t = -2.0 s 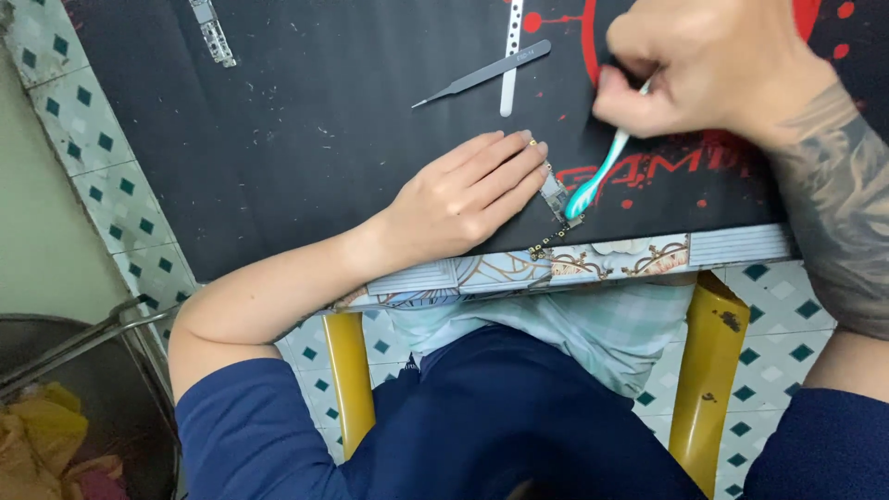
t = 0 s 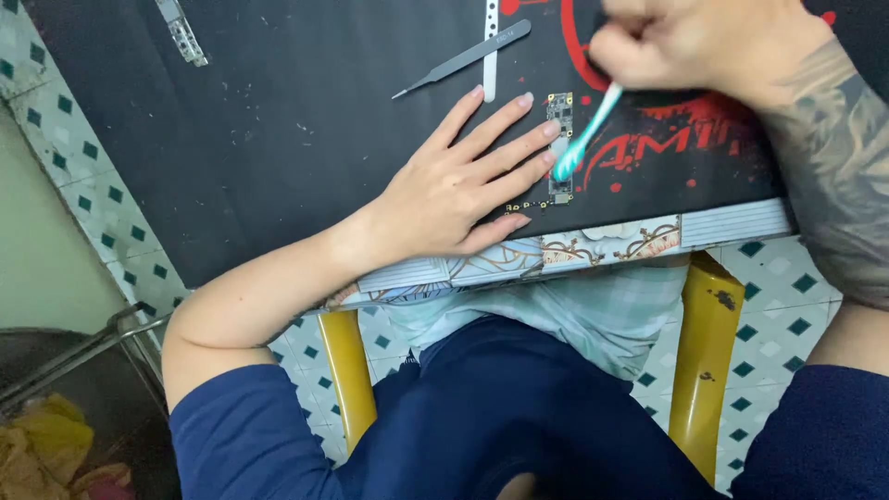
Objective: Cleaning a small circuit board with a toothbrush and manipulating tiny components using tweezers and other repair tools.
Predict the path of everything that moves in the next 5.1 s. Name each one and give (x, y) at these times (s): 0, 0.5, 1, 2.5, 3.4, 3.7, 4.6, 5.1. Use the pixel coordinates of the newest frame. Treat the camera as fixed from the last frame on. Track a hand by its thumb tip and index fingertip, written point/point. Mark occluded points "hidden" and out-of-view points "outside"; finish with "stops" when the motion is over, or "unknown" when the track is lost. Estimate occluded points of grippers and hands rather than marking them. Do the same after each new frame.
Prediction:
teal and white toothbrush: (611, 97) hidden hidden (579, 136) (582, 144) (584, 132) (612, 106) (590, 131)
small phone circuit board: (560, 147) (558, 146) (556, 148) (557, 150) (554, 151) (558, 151) (550, 150) (535, 140)
left hand: (529, 215)/(554, 158) (530, 207)/(557, 148) (527, 209)/(556, 144) (527, 207)/(551, 140) (524, 208)/(556, 144) (526, 207)/(558, 144) (532, 234)/(550, 153) (533, 201)/(534, 143)

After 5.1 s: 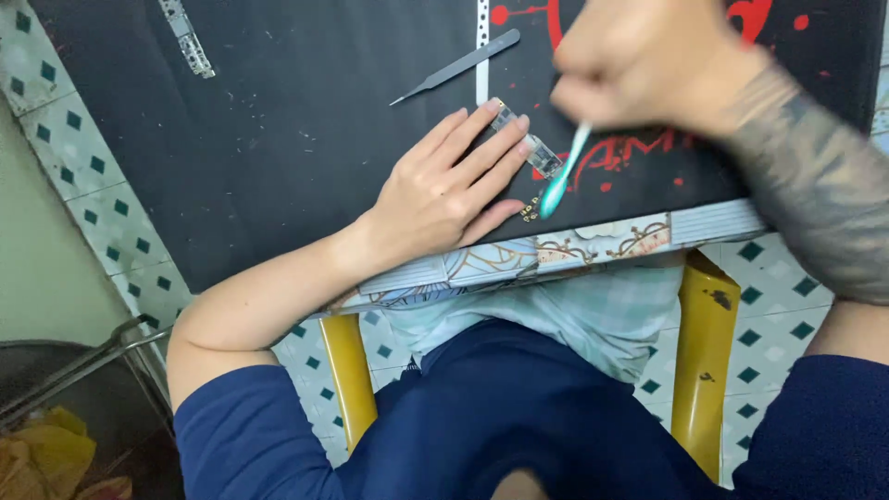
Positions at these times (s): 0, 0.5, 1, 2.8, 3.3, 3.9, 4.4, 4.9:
teal and white toothbrush: (582, 135) (608, 103) (615, 86) (598, 95) (585, 63) outside outside outside
small phone circuit board: (528, 143) (526, 141) (524, 143) (527, 148) (529, 153) (526, 175) (525, 154) (527, 158)
dark gray tweezers: (458, 67) (458, 67) (458, 67) (458, 67) (458, 67) (458, 67) (441, 57) (422, 47)
left hand: (527, 201)/(527, 146) (522, 200)/(525, 148) (520, 199)/(523, 147) (530, 215)/(526, 153) (512, 202)/(530, 174) (502, 231)/(512, 201) (479, 205)/(502, 191) (411, 157)/(435, 122)
right hand: (567, 74)/(609, 77) (594, 35)/(640, 53) (585, 48)/(625, 56) (584, 30)/(634, 39) outside (454, 53)/(472, 40) (478, 33)/(481, 48) (403, 178)/(410, 177)

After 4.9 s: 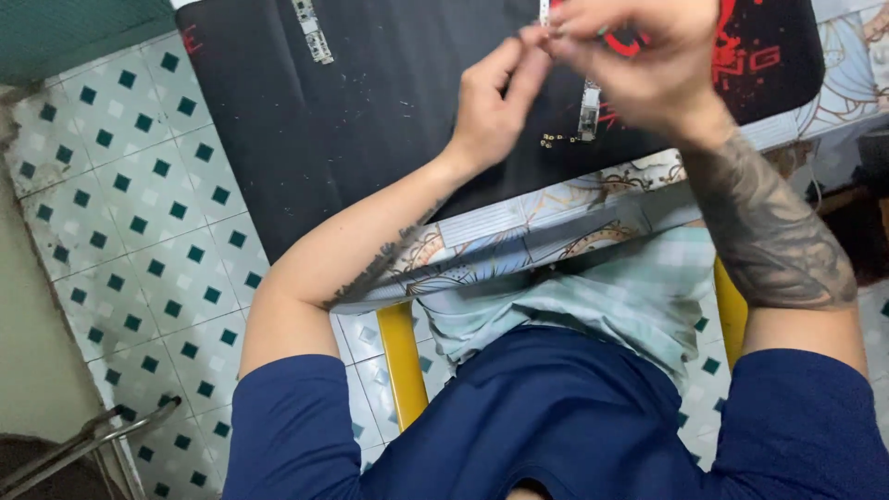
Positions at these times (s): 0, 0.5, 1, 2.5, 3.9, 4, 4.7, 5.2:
small phone circuit board: (590, 103) (590, 103) (590, 103) (571, 96) (564, 110) stops
dark gray tweezers: (497, 32) (485, 24) hidden hidden (507, 89) (507, 91) (513, 101) (518, 107)
silver perforated metal tweezers: (545, 11) (542, 1) hidden (618, 45) (614, 14) (651, 25) (663, 28) (668, 19)
left hand: (537, 57)/(549, 36) outside (547, 59)/(562, 59) (553, 32)/(568, 19) (548, 43)/(552, 42) (547, 45)/(552, 44) (554, 59)/(561, 57) (558, 66)/(565, 61)
right hand: (548, 51)/(557, 45) outside unknown

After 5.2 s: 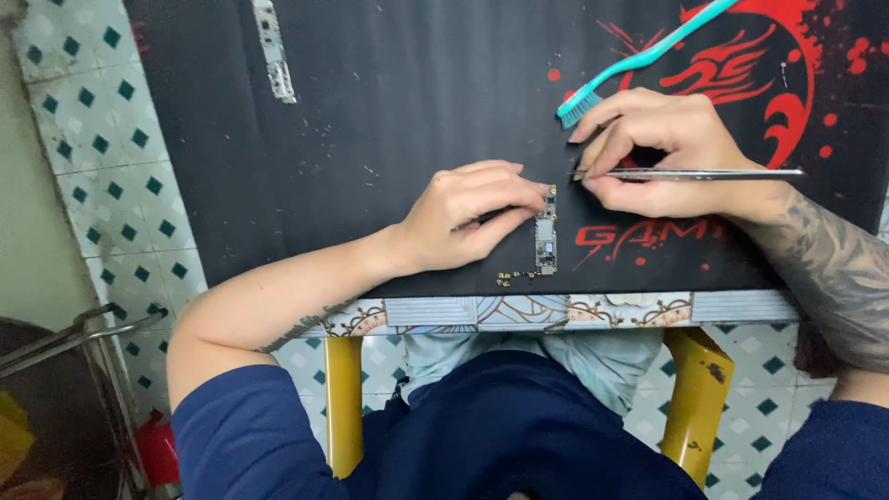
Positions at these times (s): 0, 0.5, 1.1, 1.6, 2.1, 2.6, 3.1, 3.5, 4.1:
dark gray tweezers: (495, 214) (494, 214) (490, 251) (486, 280) (486, 253) (493, 217) stops
silver perforated metal tweezers: (688, 175) (697, 166) (677, 164) (671, 162) (668, 164) (671, 182) (660, 193) stops
left hand: (533, 211)/(541, 210) (534, 212)/(544, 205) (530, 245)/(548, 244) (530, 251)/(550, 261) (529, 233)/(546, 231) (527, 206)/(527, 219) (529, 211)/(526, 221) stops
right hand: (583, 183)/(599, 186) (588, 186)/(615, 191) (595, 174)/(616, 182) (590, 170)/(601, 173) (585, 178)/(592, 173) (585, 199)/(621, 203) (579, 210)/(614, 211) stops

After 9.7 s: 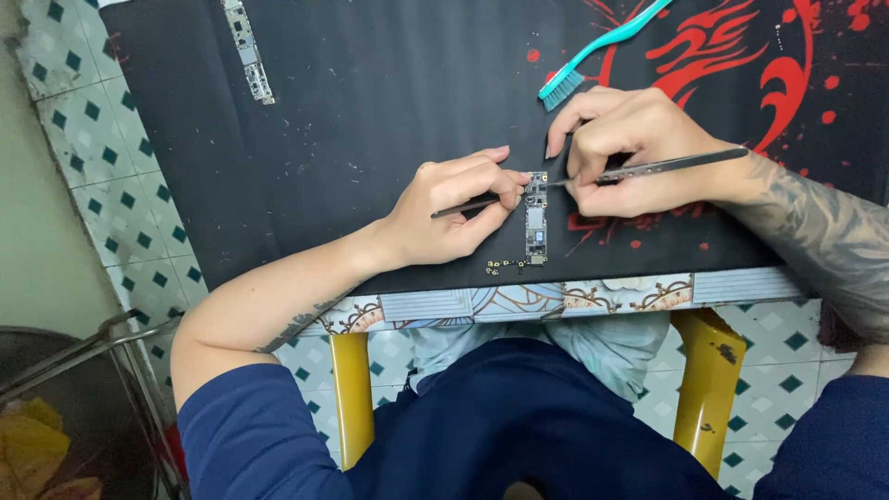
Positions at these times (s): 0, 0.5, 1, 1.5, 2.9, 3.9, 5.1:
silver perforated metal tweezers: (647, 168) (647, 168) (644, 172) (644, 172) (647, 166) (645, 170) (670, 132)
right hand: (566, 189)/(600, 191) (564, 189)/(600, 191) (566, 191)/(599, 195) (565, 186)/(601, 190) (566, 186)/(599, 190) (565, 193)/(599, 194) (569, 139)/(600, 147)

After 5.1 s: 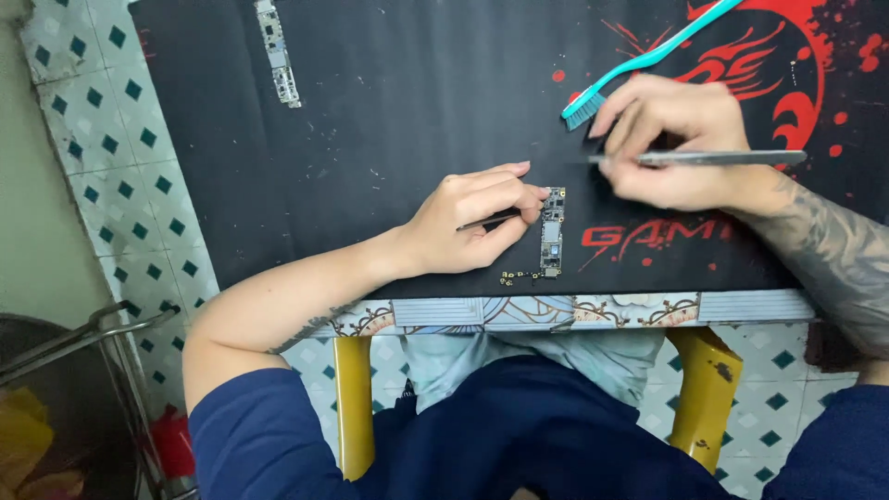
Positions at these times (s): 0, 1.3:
silver perforated metal tweezers: (694, 158) (666, 178)
right hand: (594, 159)/(625, 168) (579, 191)/(605, 190)

